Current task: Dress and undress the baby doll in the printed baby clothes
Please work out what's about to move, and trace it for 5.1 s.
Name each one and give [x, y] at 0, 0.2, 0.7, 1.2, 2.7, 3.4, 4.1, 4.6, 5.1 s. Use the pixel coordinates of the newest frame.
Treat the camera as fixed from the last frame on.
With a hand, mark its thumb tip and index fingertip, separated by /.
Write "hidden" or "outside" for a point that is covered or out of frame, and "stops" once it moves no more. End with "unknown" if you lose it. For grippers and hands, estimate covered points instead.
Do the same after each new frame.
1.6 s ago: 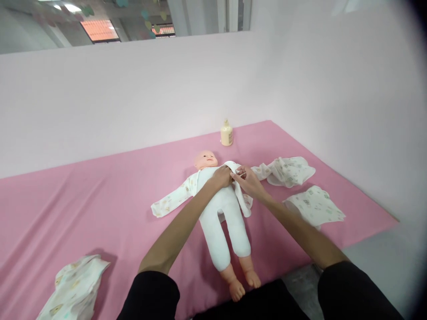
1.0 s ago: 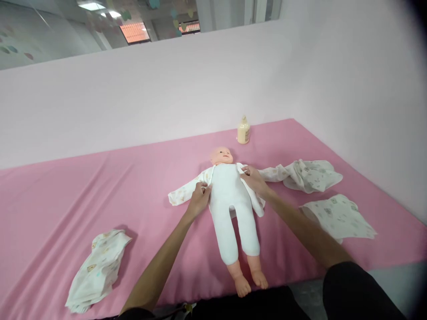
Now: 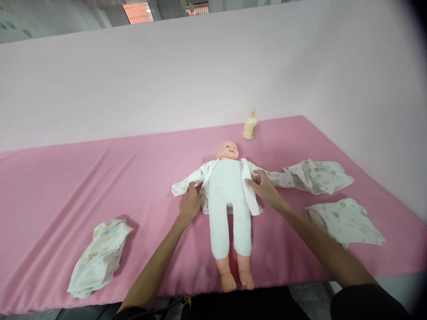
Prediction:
left hand: [197, 193]/[197, 185] [201, 193]/[201, 188] [205, 209]/[208, 201] [198, 202]/[203, 197] [216, 160]/[214, 156] [209, 168]/[208, 161] [208, 163]/[208, 161] [224, 160]/[225, 162] [224, 163]/[223, 157]
right hand: [247, 180]/[252, 173] [250, 182]/[254, 175] [249, 183]/[252, 177] [245, 182]/[246, 182] [229, 163]/[226, 159] [225, 201]/[211, 189] [229, 174]/[227, 171] [228, 173]/[225, 170] [222, 193]/[225, 175]

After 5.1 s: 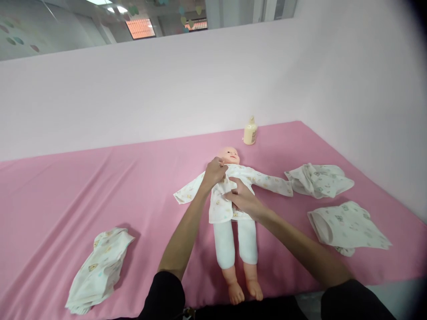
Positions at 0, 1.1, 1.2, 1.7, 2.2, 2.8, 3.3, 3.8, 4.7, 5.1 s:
left hand: [226, 168]/[225, 163] [217, 171]/[218, 169] [216, 170]/[219, 167] [218, 166]/[222, 163] [218, 166]/[223, 163] [221, 163]/[225, 162] [219, 165]/[221, 170] [224, 164]/[227, 164] [228, 166]/[231, 167] [227, 166]/[231, 168]
right hand: [226, 198]/[227, 180] [230, 169]/[233, 167] [230, 169]/[233, 167] [236, 167]/[235, 172] [238, 166]/[239, 170] [233, 162]/[235, 165] [232, 162]/[235, 165] [236, 162]/[237, 166] [233, 163]/[231, 167] [231, 161]/[231, 170]

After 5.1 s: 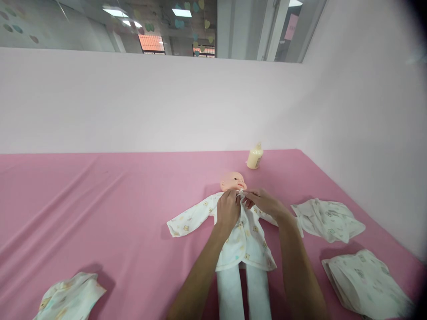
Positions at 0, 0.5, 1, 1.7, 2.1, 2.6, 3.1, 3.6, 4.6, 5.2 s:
left hand: [236, 196]/[239, 198] [237, 194]/[238, 198] [235, 195]/[238, 201] [239, 199]/[240, 201] [238, 198]/[237, 200] [230, 199]/[232, 198] [230, 192]/[232, 193] [236, 191]/[236, 193] [234, 192]/[236, 198] [236, 194]/[238, 198]
right hand: [244, 193]/[243, 203] [247, 193]/[247, 202] [243, 193]/[240, 200] [243, 194]/[245, 203] [242, 195]/[249, 201] [244, 193]/[251, 199] [244, 193]/[252, 198] [244, 193]/[246, 198] [245, 192]/[248, 199] [243, 193]/[243, 199]

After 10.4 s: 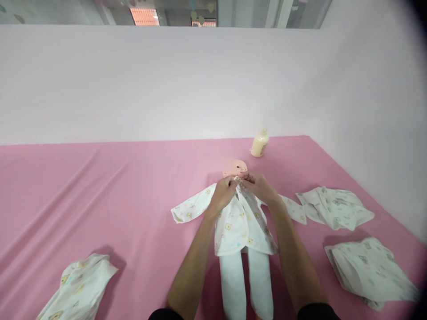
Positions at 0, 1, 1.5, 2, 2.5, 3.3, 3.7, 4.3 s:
left hand: [238, 179]/[234, 189] [235, 180]/[237, 187] [237, 198]/[233, 198] [219, 197]/[218, 201] [230, 195]/[232, 203] [236, 193]/[238, 201] [240, 191]/[240, 198] [242, 188]/[243, 193]
right hand: [239, 180]/[238, 180] [244, 184]/[246, 187] [249, 193]/[247, 193] [248, 197]/[245, 192] [251, 193]/[261, 195] [253, 193]/[259, 196] [252, 190]/[257, 197] [253, 184]/[257, 194]

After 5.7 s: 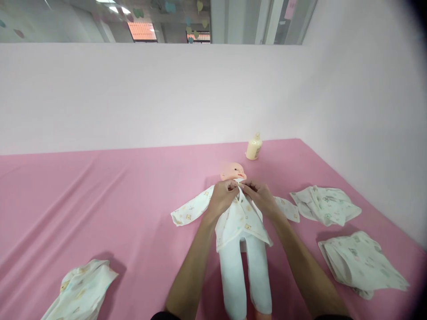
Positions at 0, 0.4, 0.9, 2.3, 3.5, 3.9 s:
left hand: [239, 188]/[240, 193] [241, 187]/[241, 193] [238, 187]/[236, 194] [223, 220]/[224, 214] [229, 230]/[235, 222] [232, 229]/[237, 224]
right hand: [241, 184]/[239, 188] [241, 191]/[237, 190] [243, 196]/[238, 192] [260, 233]/[249, 227] [255, 227]/[248, 220] [254, 235]/[248, 232]

